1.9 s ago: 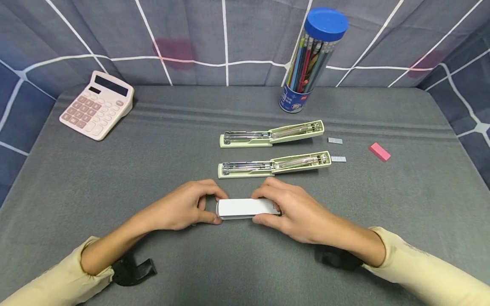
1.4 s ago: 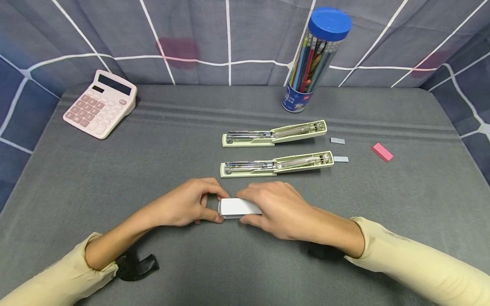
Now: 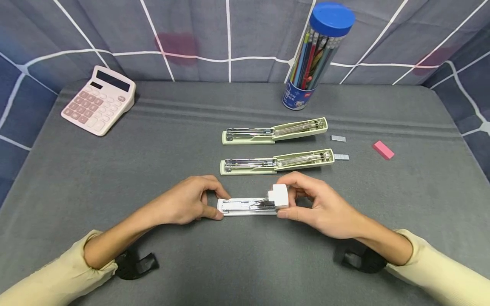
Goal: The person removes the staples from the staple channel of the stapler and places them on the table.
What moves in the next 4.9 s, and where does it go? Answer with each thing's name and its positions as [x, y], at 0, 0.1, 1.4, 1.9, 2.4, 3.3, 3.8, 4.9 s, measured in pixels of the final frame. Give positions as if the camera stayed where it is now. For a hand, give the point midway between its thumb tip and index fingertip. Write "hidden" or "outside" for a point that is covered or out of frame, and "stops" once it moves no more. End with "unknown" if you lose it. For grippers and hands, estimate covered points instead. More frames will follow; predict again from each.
white stapler: [253, 205] [257, 205] [276, 206] stops
right hand: [274, 205] [283, 204] [307, 206] [266, 212] [241, 216] stops

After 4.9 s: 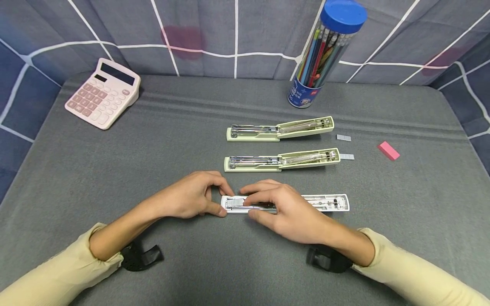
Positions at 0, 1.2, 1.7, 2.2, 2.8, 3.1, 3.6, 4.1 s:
silver staple strip: [237, 202] [233, 202] [241, 202] [241, 199] [270, 193] [300, 191] [349, 188] [361, 180]
right hand: [243, 212] [232, 209] [231, 205] [234, 201] [260, 198] [291, 193] [342, 195] [357, 185]

